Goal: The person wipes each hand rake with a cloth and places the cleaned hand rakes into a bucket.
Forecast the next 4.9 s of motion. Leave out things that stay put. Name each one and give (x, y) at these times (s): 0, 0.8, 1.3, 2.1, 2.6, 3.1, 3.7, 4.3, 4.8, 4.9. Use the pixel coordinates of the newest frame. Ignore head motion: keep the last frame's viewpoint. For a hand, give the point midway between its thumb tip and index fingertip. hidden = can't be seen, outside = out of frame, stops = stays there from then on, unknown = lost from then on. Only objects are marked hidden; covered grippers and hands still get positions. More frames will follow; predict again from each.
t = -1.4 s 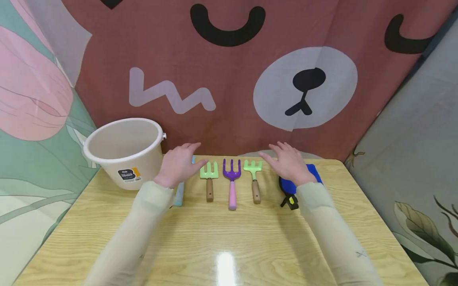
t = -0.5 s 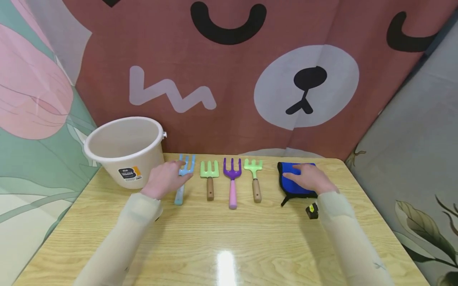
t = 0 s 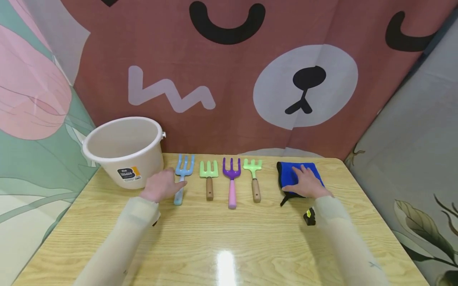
light blue hand rake: (182, 176) (181, 177) (180, 175) (177, 169) (176, 160) (184, 157) (194, 157) (207, 157) (216, 158) (216, 159)
blue cloth with black trim: (293, 177) (299, 175) (300, 174) (298, 170) (297, 168) (301, 158) (295, 138) (277, 125) (251, 134) (247, 136)
left hand: (181, 180) (184, 186) (177, 187) (172, 176) (174, 170) (184, 167) (196, 165) (206, 166) (216, 165) (216, 165)
right hand: (290, 179) (291, 183) (293, 180) (300, 175) (304, 169) (311, 152) (305, 130) (286, 120) (258, 133) (254, 137)

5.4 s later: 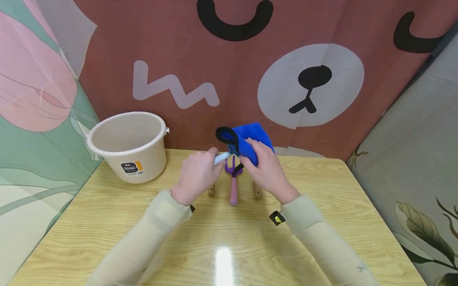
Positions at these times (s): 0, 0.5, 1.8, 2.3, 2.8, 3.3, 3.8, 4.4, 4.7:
right hand: (244, 148) (237, 153) (240, 153) (249, 147) (240, 146) (233, 155) (244, 154) (250, 147) (250, 144)

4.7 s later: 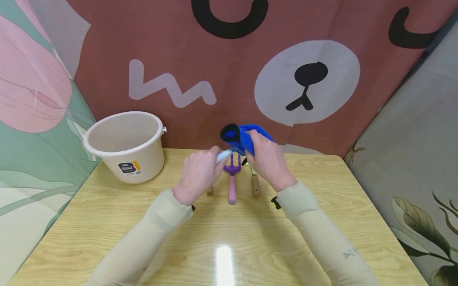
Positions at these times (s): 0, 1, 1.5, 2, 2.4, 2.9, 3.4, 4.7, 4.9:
light blue hand rake: (225, 155) (220, 157) (217, 152) (224, 145) (224, 145) (232, 144) (233, 143) (232, 138) (232, 139)
blue cloth with black trim: (244, 138) (234, 145) (241, 144) (282, 125) (281, 128) (261, 145) (255, 146) (236, 157) (235, 157)
right hand: (247, 142) (235, 152) (245, 141) (292, 120) (291, 119) (271, 130) (262, 133) (239, 152) (242, 150)

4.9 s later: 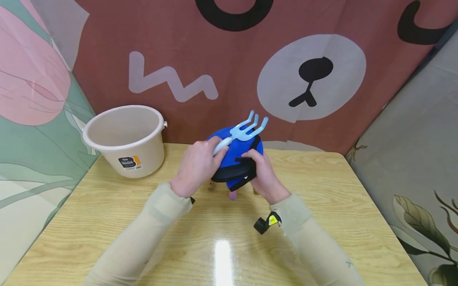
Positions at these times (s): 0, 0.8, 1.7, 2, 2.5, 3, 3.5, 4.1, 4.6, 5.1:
blue cloth with black trim: (238, 153) (267, 138) (269, 133) (264, 137) (242, 149) (235, 152) (237, 150) (257, 142) (266, 137) (271, 134)
right hand: (244, 146) (278, 127) (282, 121) (277, 124) (260, 132) (244, 142) (251, 140) (273, 123) (280, 120) (287, 120)

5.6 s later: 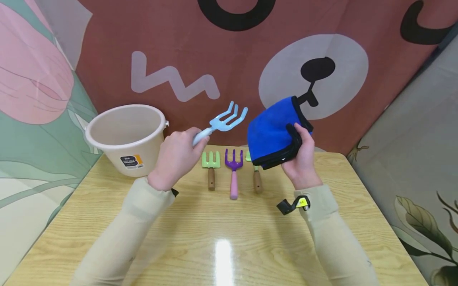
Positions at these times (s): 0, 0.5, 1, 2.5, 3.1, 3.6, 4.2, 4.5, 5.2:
light blue hand rake: (214, 127) (203, 122) (179, 114) (130, 122) (126, 139) (119, 142) hidden hidden hidden
blue cloth with black trim: (277, 133) (275, 133) (280, 134) (286, 136) (286, 137) stops
left hand: (206, 138) (194, 133) (169, 124) (118, 123) (117, 133) (117, 134) (118, 139) (118, 140) (121, 138)
right hand: (296, 122) (293, 123) (297, 124) (304, 126) (303, 128) (304, 127) (306, 129) stops

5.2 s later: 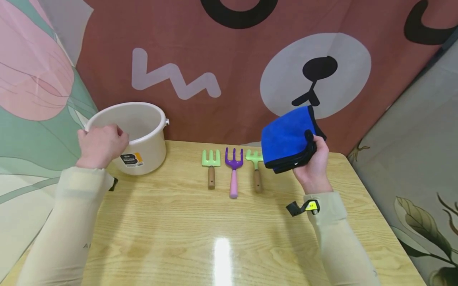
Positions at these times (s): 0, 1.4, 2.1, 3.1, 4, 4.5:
green hand rake with wooden handle: (211, 167) (211, 167) (211, 167) (212, 166) (206, 164) (206, 154)
left hand: (121, 136) (180, 130) (209, 171) (213, 178) (200, 166) (201, 159)

